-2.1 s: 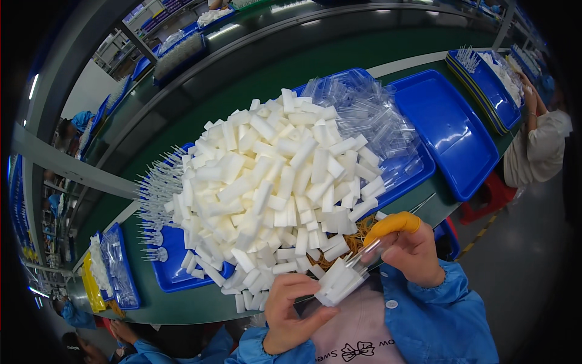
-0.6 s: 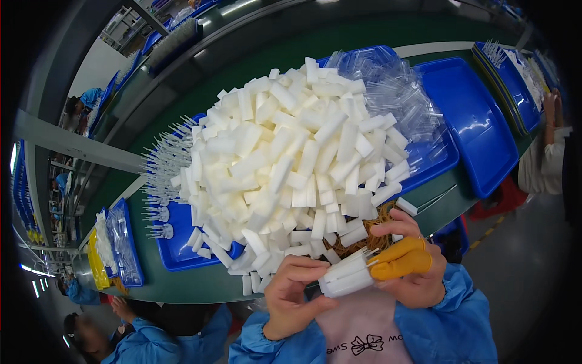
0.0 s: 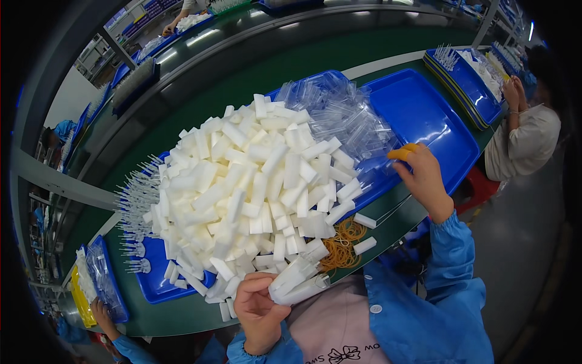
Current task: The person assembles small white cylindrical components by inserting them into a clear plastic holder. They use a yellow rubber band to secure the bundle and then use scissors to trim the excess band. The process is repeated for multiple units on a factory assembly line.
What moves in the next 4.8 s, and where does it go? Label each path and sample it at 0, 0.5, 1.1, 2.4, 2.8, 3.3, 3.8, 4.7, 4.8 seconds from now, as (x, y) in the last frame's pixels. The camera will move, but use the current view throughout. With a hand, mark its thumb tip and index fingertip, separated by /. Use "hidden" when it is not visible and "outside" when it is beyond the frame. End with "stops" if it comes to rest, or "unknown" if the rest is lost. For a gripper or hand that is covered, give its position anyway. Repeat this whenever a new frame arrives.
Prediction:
white pronged holder filled with foam: (296, 283) (305, 286) (314, 288) (323, 275) (332, 290) (321, 285) (285, 298) (261, 306) (288, 308)
clear plastic divider: hidden hidden (365, 249) (346, 262) (333, 276) hidden hidden hidden hidden
left hand: (294, 307)/(267, 281) (299, 310)/(277, 285) (313, 313)/(286, 293) (320, 300)/(321, 278) (332, 300)/(328, 257) (319, 296)/(332, 271) (290, 311)/(306, 274) (294, 309)/(265, 276) (315, 314)/(285, 270)
right hand: (397, 168)/(393, 157) (386, 172)/(383, 161) (380, 237)/(375, 216) (355, 255)/(352, 240) (341, 270)/(330, 244) (323, 312)/(309, 255) (331, 307)/(315, 268) (342, 262)/(344, 252) (340, 268)/(340, 258)

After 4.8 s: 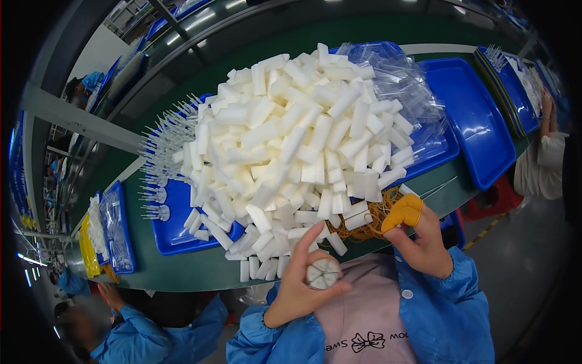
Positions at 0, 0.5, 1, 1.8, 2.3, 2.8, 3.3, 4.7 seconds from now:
white pronged holder filled with foam: (322, 274) (347, 270) (335, 274) (313, 280) (347, 267) (336, 266) (329, 256) (354, 255)
yellow rubber band: (380, 233) (357, 252) (357, 259) (357, 271) (350, 276) (343, 282) (333, 270) (350, 259)
metal tweezers: (438, 187) (438, 187) (438, 187) (438, 187) (438, 187) (438, 187) (430, 194) (415, 214)
left hand: (350, 284)/(326, 231) (371, 282)/(354, 231) (363, 272)/(357, 248) (342, 300)/(336, 253) (337, 265)/(331, 217) (337, 284)/(346, 229) (334, 271)/(335, 226) (364, 269)/(357, 223)
right hand: (385, 236)/(387, 226) (375, 264)/(375, 251) (355, 291)/(347, 286) (411, 266)/(395, 253) (346, 283)/(337, 247) (447, 193)/(448, 179) (442, 193)/(443, 185) (405, 223)/(391, 222)

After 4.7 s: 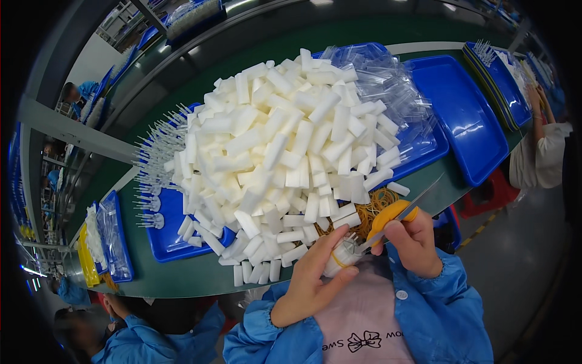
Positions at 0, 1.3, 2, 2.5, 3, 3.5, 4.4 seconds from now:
white pronged holder filled with foam: (342, 257) (350, 258) (344, 260) (344, 264) (345, 270) (341, 263) (346, 258)
yellow rubber band: (338, 261) (346, 264) (340, 264) (343, 267) (344, 276) (340, 270) (346, 256)
metal tweezers: (400, 215) (395, 216) (404, 215) (406, 225) (406, 217) (443, 180) (435, 180)
left hand: (353, 270)/(344, 225) (357, 270)/(348, 229) (353, 272)/(352, 234) (345, 266)/(356, 241) (333, 249)/(362, 248) (324, 250)/(358, 241) (317, 237)/(361, 244)
right hand: (390, 224)/(376, 223) (388, 223)/(377, 222) (398, 221)/(385, 219) (390, 234)/(379, 233) (400, 222)/(387, 220) (451, 182)/(451, 170) (350, 290)/(354, 230)

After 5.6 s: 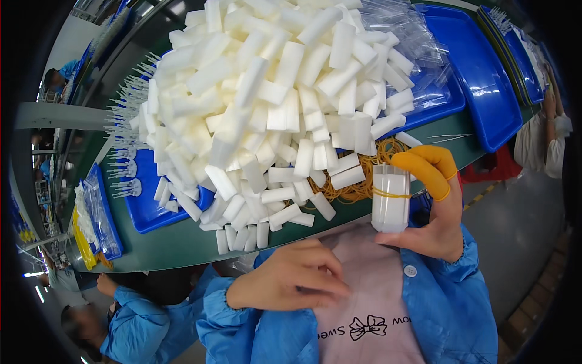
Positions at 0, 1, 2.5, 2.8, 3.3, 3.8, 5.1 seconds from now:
white pronged holder filled with foam: (390, 199) (445, 197) (432, 244) (424, 295) (439, 280) (387, 272) (338, 242)
yellow rubber band: (390, 195) (438, 186) (427, 220) (416, 269) (428, 257) (385, 256) (343, 233)
left hand: (334, 301)/(348, 288) (93, 137)/(94, 142) unknown
right hand: (379, 232)/(400, 161) (415, 234)/(455, 158) (401, 270)/(449, 191) (393, 299)/(440, 239) (401, 291)/(452, 224) (371, 287)/(402, 217) (345, 268)/(342, 204)

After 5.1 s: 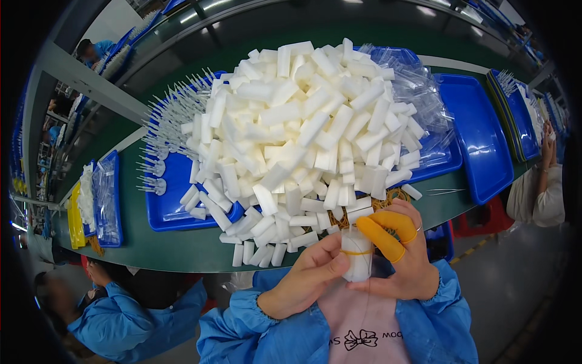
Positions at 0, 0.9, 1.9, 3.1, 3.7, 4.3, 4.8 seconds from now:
white pronged holder filled with foam: (356, 255) (360, 241) (367, 255) (483, 87) stops
yellow rubber band: (356, 253) (359, 244) (375, 254) hidden hidden hidden hidden
white pronged plastic holder: hidden hidden hidden (139, 176) (148, 208) (361, 278) (366, 278)
white foam piece: (412, 192) (412, 192) (412, 192) (412, 192) (410, 191) (405, 250) (400, 253)
left hand: (349, 256)/(363, 233) (355, 265)/(358, 226) (348, 284)/(340, 232) (139, 186)/(136, 182) (139, 229)/(137, 206) (343, 297)/(348, 282) (346, 294)/(356, 279)
right hand: (353, 283)/(361, 229) (356, 274)/(368, 221) (381, 274)/(386, 227) (486, 91)/(491, 79) (416, 203)/(422, 193) (409, 252)/(419, 241) (406, 255)/(413, 244)

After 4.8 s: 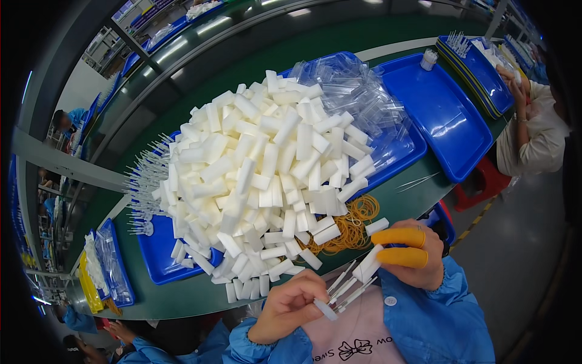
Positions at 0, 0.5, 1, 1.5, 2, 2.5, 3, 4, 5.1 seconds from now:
white pronged plastic holder: (337, 295) (346, 290) (314, 275) (333, 279) (342, 278) (337, 273) (334, 271) (336, 278) (329, 274)
white foam piece: (368, 264) (358, 290) (311, 265) (343, 278) (349, 277) hidden hidden hidden hidden
white foam piece: (377, 227) (377, 227) (377, 227) (381, 225) (361, 252) (347, 271) (344, 270) hidden hidden
white foam piece: hidden hidden hidden hidden hidden hidden (358, 228) (338, 273) (329, 268)
white foam piece: (353, 188) (353, 188) (353, 188) (353, 188) (353, 188) (353, 188) (353, 188) (361, 259) (339, 272)
left hand: (323, 313)/(326, 298) (338, 308)/(335, 292) (311, 290)/(300, 278) (321, 297)/(323, 287) (330, 295)/(339, 289) (327, 291)/(324, 278) (321, 286)/(325, 276) (327, 300)/(339, 298) (319, 291)/(314, 278)
right hand: (377, 264)/(379, 253) (365, 275)/(352, 256) (387, 232)/(384, 217) (393, 217)/(381, 216) (366, 239)/(356, 239) (363, 219)/(357, 198) (365, 225)/(362, 210) (370, 249)/(362, 244) (329, 209)/(334, 186)

